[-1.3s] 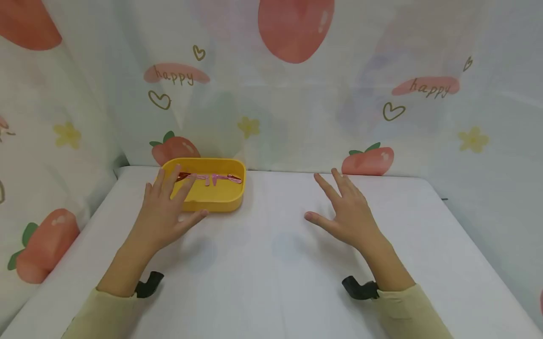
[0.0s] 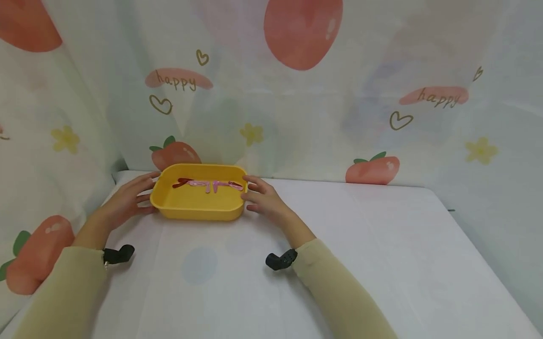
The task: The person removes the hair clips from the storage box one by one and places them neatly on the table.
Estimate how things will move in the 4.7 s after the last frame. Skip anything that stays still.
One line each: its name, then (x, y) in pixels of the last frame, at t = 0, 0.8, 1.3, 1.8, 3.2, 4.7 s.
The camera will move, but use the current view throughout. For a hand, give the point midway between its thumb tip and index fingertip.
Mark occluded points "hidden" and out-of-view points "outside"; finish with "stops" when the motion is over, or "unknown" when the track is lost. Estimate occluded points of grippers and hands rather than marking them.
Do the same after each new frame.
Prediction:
yellow storage box: (199, 191) (208, 197) (223, 202) (240, 207) (279, 223) (297, 238)
left hand: (167, 176) (177, 190) (192, 196) (207, 201) (244, 214) (258, 228)
right hand: (252, 185) (261, 190) (276, 195) (293, 201) (334, 221) (354, 221)

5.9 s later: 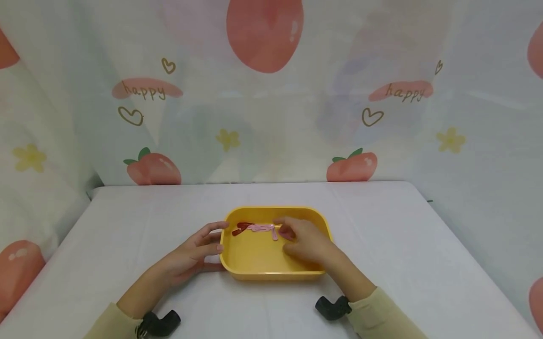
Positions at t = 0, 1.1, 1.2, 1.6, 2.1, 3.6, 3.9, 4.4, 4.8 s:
pink hair clip: hidden (295, 221) (297, 217) (300, 211) (315, 206) (331, 218) (331, 221) (330, 223) (332, 228)
right hand: (289, 234) (291, 220) (295, 218) (307, 206) (322, 201) (336, 214) (336, 219) (337, 220) (338, 209)

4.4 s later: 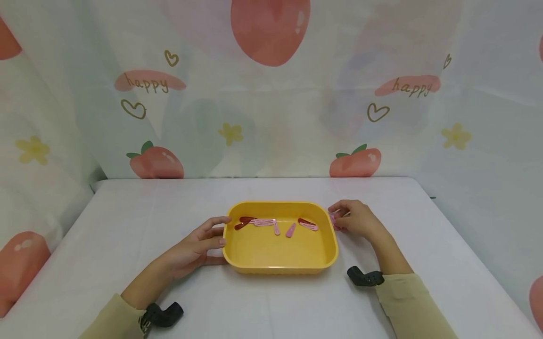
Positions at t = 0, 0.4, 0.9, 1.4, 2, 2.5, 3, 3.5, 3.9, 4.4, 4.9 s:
pink hair clip: (291, 230) (291, 230) (291, 230) (291, 230) (291, 230) (290, 230) (290, 230) (289, 230) (288, 225) (286, 218) (302, 201)
right hand: (340, 216) (341, 205) (321, 200) (295, 207) (290, 225) (291, 234) (292, 238) (290, 233) (292, 228) (291, 217) (308, 200)

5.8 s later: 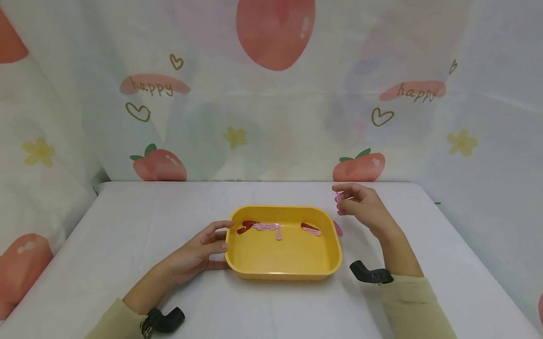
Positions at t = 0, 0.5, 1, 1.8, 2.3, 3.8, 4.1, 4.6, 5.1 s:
pink hair clip: (339, 200) (345, 212) (345, 222) (345, 227) stops
pink hair clip: (312, 231) (312, 231) (312, 231) (312, 231) hidden hidden (294, 237) (298, 233) (303, 213)
right hand: (345, 196) (349, 210) (350, 219) (330, 203) (308, 219) (298, 231) (301, 234) (297, 229) (310, 212)

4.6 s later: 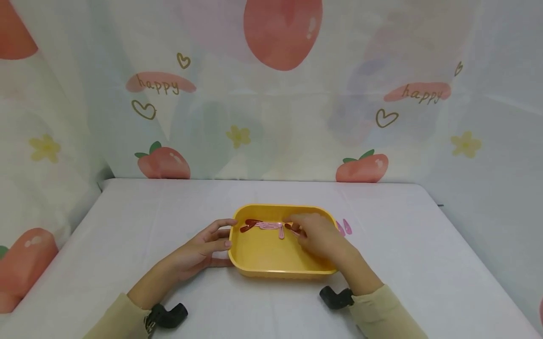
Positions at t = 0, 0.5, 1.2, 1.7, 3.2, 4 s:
pink hair clip: (300, 233) (306, 212) (342, 205) (352, 211) (353, 225) hidden
right hand: (300, 228) (313, 212) (348, 200) (357, 204) (357, 210) (321, 206)

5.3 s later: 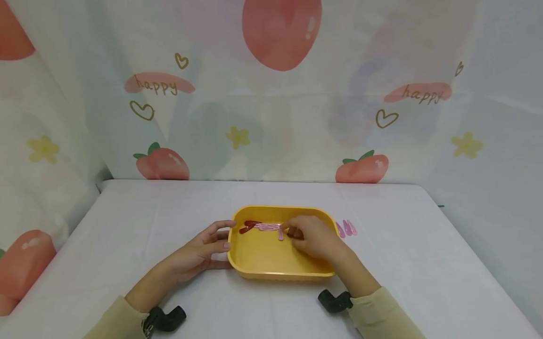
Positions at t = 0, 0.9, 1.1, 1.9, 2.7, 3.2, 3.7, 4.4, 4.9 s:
dark red hair clip: (293, 233) (293, 222) (299, 212) (333, 201) (350, 206) (354, 214) (358, 222) (361, 225) hidden
right hand: (296, 235) (302, 224) (307, 214) (338, 196) (357, 199) (359, 206) (362, 216) (364, 211) (341, 199)

